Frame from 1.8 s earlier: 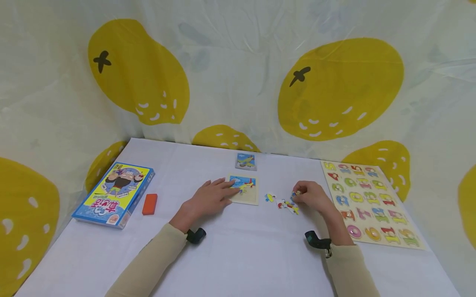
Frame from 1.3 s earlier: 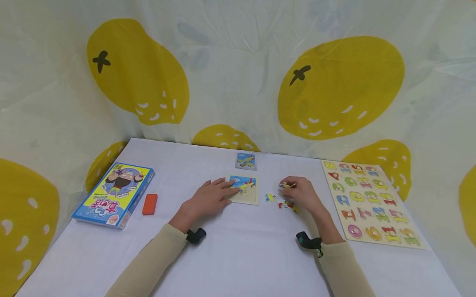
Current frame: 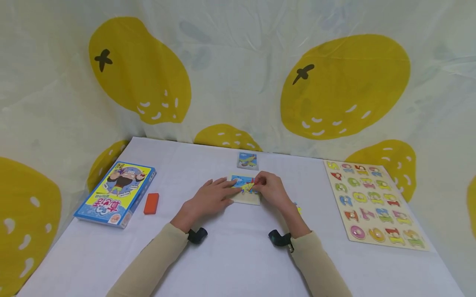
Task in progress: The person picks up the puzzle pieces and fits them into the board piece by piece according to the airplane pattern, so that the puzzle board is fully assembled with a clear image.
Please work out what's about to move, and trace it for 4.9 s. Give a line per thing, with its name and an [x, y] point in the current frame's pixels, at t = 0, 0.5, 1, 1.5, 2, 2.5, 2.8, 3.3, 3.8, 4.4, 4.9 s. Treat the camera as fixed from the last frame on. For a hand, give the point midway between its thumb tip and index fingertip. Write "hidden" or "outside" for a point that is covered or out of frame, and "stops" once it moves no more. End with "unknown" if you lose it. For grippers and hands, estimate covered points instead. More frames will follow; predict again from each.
red and white jigsaw piece: [283, 205] [283, 205] [283, 205] [283, 205] [283, 205] [283, 205] [283, 205] [283, 205] [285, 205] [278, 200] [261, 191]
right hand: [258, 186] [259, 187] [259, 187] [258, 188] [259, 188] [266, 184] [274, 189] [280, 195] [289, 204] [284, 200] [265, 190]

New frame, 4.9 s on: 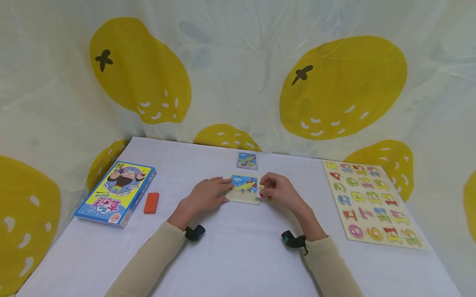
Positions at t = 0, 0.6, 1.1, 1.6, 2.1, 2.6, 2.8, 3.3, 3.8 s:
red and white jigsaw piece: [260, 191] [240, 192] [235, 194] stops
right hand: [264, 190] [245, 190] [241, 192] [241, 192] [243, 192] [251, 193] [262, 193] [282, 196] [296, 209]

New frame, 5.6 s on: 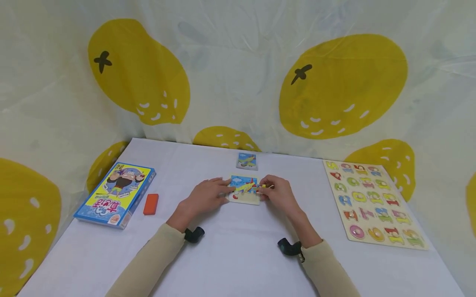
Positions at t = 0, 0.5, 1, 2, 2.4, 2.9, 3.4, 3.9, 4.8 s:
yellow, red and white jigsaw piece: [261, 189] [247, 191] [241, 194] stops
yellow, blue and white jigsaw piece: [272, 198] [272, 198] [272, 198] [272, 198] [272, 198] [272, 198] [272, 199] [272, 200] [258, 193]
right hand: [264, 189] [253, 190] [249, 193] [252, 195] [255, 195] [273, 191] [280, 199] [279, 199] [266, 191]

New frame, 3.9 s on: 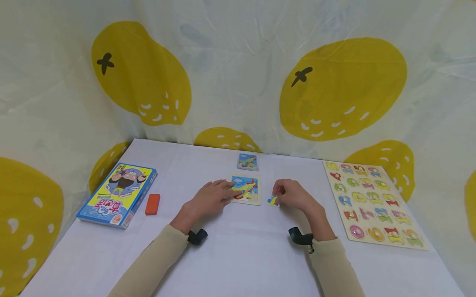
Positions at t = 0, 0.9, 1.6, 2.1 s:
yellow, blue and white jigsaw piece: [273, 200] [259, 193] [252, 197] [251, 197]
right hand: [280, 199] [267, 192] [260, 195] [259, 198]

